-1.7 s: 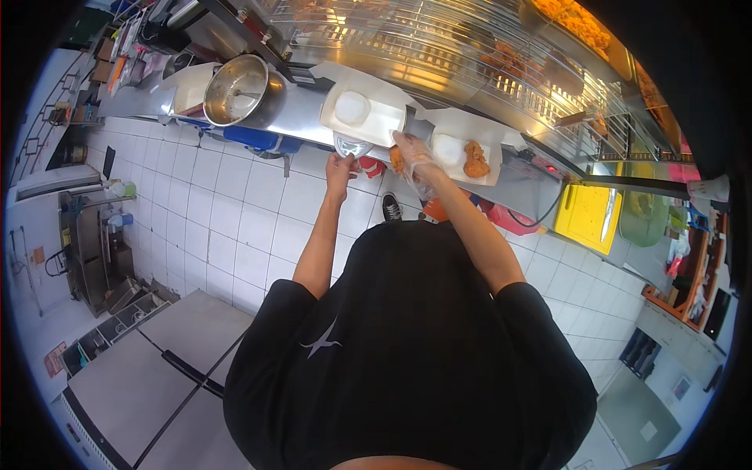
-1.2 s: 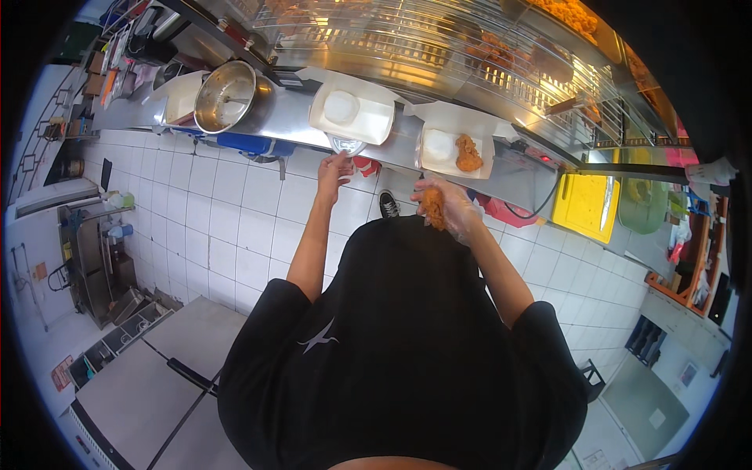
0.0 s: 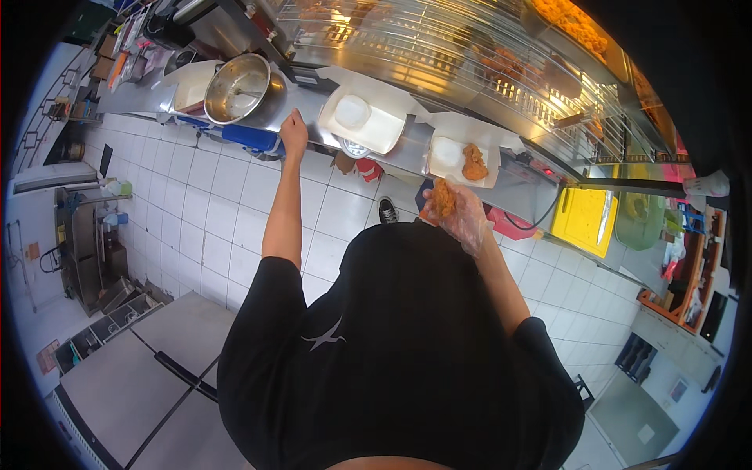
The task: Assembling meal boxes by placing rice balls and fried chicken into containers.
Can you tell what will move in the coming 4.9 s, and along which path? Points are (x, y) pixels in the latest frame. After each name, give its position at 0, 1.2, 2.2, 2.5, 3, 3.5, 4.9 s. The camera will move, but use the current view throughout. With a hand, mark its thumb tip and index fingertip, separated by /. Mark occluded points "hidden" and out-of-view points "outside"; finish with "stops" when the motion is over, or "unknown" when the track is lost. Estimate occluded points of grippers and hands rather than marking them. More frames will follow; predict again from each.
white paper meal box with rice ball: (365, 116) (365, 116) (365, 116) (365, 116) (362, 116) (312, 119) (340, 112)
fried chicken piece: (443, 199) (375, 118) (375, 130) (375, 130) (376, 128) (330, 125) (355, 118)
small white kitchen scale: (355, 147) (355, 147) (355, 147) (355, 147) (355, 147) (355, 147) (409, 130)
left hand: (299, 112)/(302, 121) (295, 121)/(301, 117) (296, 120)/(301, 117) (296, 120)/(301, 116) (343, 107)/(331, 98) (298, 122)/(288, 116) (413, 143)/(400, 121)
right hand: (450, 183)/(436, 183) (375, 117)/(382, 116) (405, 124)/(408, 121) (411, 129)/(414, 127) (377, 138)/(392, 147) (366, 144)/(370, 121) (471, 169)/(483, 158)

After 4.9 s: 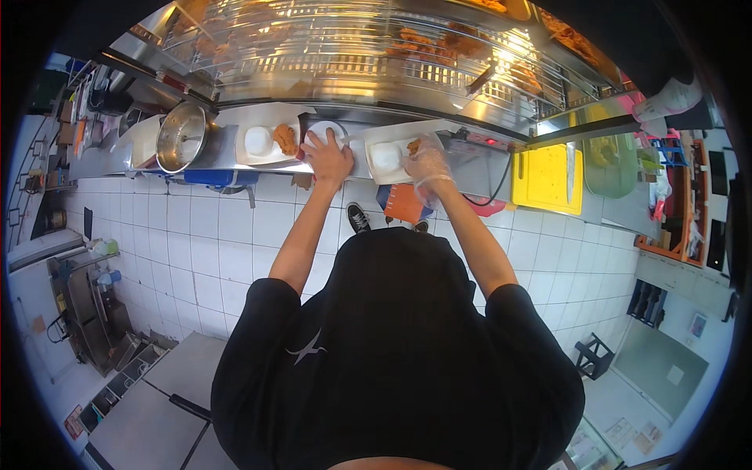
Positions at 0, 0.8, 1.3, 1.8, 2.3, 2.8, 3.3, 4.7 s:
white paper meal box with rice ball: (399, 154) (392, 150) (375, 138) (384, 142) (385, 141) (370, 139) stops
fried chicken piece: (416, 148) (462, 179) (432, 195) (425, 196) (414, 206) (394, 200) hidden (391, 203)
small white kitchen scale: (325, 140) (369, 176) stops
left hand: (346, 148)/(329, 130) (346, 159)/(340, 153) (337, 134)/(329, 133) (345, 136)/(341, 136) (347, 129)/(342, 128) (333, 130)/(328, 127) (316, 148)/(316, 144) (329, 123)/(345, 123)
right hand: (409, 159)/(420, 145) (466, 157)/(457, 162) (423, 175)/(418, 175) (411, 193)/(402, 178) (398, 204)/(392, 179) (393, 210)/(383, 178) (397, 205)/(384, 177) (387, 204)/(392, 173)

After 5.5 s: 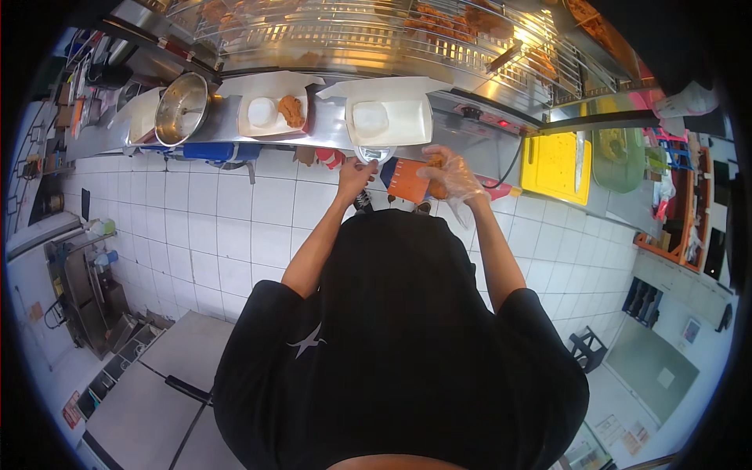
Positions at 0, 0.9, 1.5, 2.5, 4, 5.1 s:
fried chicken piece: (438, 184) (437, 142) (427, 132) (440, 155) (391, 128) (399, 129)
left hand: (374, 162)/(370, 162) (335, 135)/(341, 136) (341, 123)/(343, 121) (375, 164)/(377, 165) (359, 175)/(365, 171) (362, 160)/(353, 156)
right hand: (424, 173)/(428, 155) (420, 118)/(426, 118) (417, 132)/(422, 134) (438, 123)/(434, 129) (420, 131)/(426, 125) (415, 124)/(424, 125)

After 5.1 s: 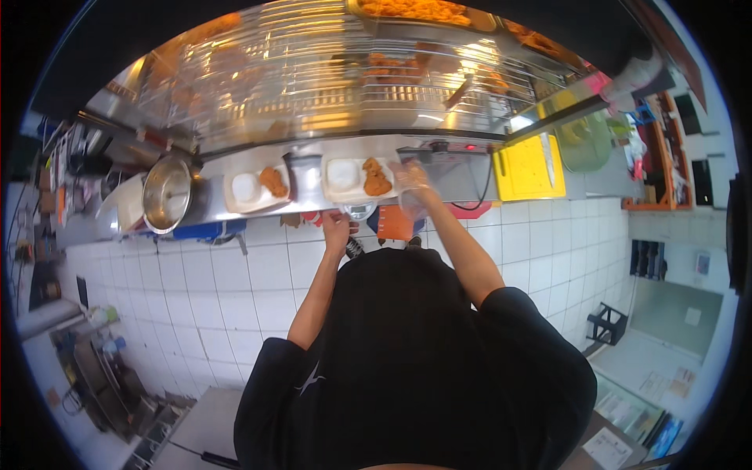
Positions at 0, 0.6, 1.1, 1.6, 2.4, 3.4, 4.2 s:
white paper meal box with rice ball: (257, 184) (257, 184) (257, 184) (242, 195) (255, 224) (574, 203) (600, 165)
white paper meal box with rice ball: (360, 175) (431, 189) (423, 183) (424, 197) (450, 216) (610, 256) (612, 176)
fried chicken piece: (274, 181) (274, 181) (274, 181) (259, 191) (275, 217) (578, 212) (602, 169)
fried chicken piece: (376, 177) (435, 198) (427, 193) (427, 205) (449, 228) (602, 261) (614, 180)
small white kitchen scale: (356, 209) (353, 182) (336, 178) stops
left hand: (348, 214)/(339, 212) (370, 206)/(352, 185) (329, 179)/(309, 169) (227, 203)/(217, 199) (253, 230)/(258, 222) (570, 181)/(567, 188) (597, 153)/(587, 152)
right hand: (390, 170)/(397, 167) (464, 186)/(462, 185) (451, 180)/(450, 172) (454, 195)/(457, 190) (482, 222)/(478, 213) (613, 274)/(610, 270) (624, 174)/(619, 172)

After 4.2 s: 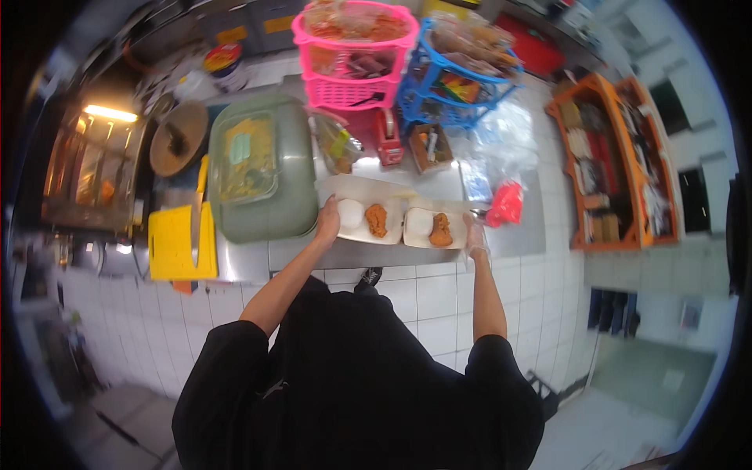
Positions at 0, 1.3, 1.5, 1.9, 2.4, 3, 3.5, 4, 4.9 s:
white paper meal box with rice ball: (434, 224) (423, 208) stops
translucent green food cover: (263, 167) (263, 167) (263, 167) (263, 167) (257, 169) (230, 150) (154, 180) (180, 177) (180, 177)
small dark measuring scoop: hidden (256, 177) (256, 177) (256, 177) (256, 177) (256, 177) (256, 177) (256, 177) (270, 130)
left hand: (334, 198)/(336, 197) (271, 233)/(237, 228) (219, 239)/(195, 237) (173, 233)/(171, 235) (171, 239)/(154, 238) (185, 226)/(186, 223) (125, 263)/(127, 260) (162, 242)/(163, 239) (263, 193)/(275, 209)
right hand: (469, 218)/(465, 213) (269, 227)/(272, 194) (237, 272)/(230, 242) (189, 276)/(178, 258) (242, 158)/(255, 140) (210, 146)/(230, 108) (132, 181)/(149, 154) (165, 177)/(173, 167) (286, 143)/(283, 134)

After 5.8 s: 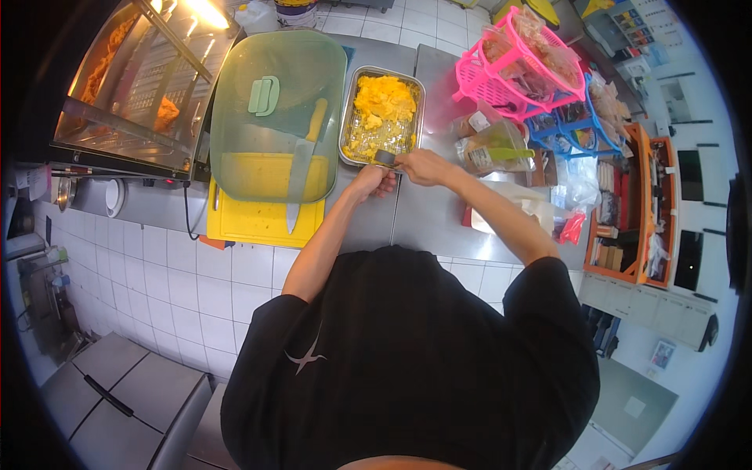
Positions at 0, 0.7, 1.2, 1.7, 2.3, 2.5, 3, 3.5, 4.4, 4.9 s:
small dark measuring scoop: (385, 157) (390, 143) (482, 208) (497, 225) (497, 228) (507, 214) (371, 93) (369, 148) (354, 145) (366, 144)
left hand: (390, 167)/(392, 177) (379, 180)/(386, 178) (377, 225)/(384, 218) (398, 219)/(404, 211) (362, 199)/(368, 196) (355, 178)/(363, 187) (365, 163)/(374, 178) stops
right hand: (404, 166)/(401, 163) (410, 146)/(413, 152) (495, 231)/(488, 228) (496, 250)/(500, 238) (502, 252)/(503, 240) (511, 233)/(510, 226) (387, 117)/(382, 102) (397, 154)/(384, 143) (361, 160)/(364, 166) (390, 143)/(385, 148)

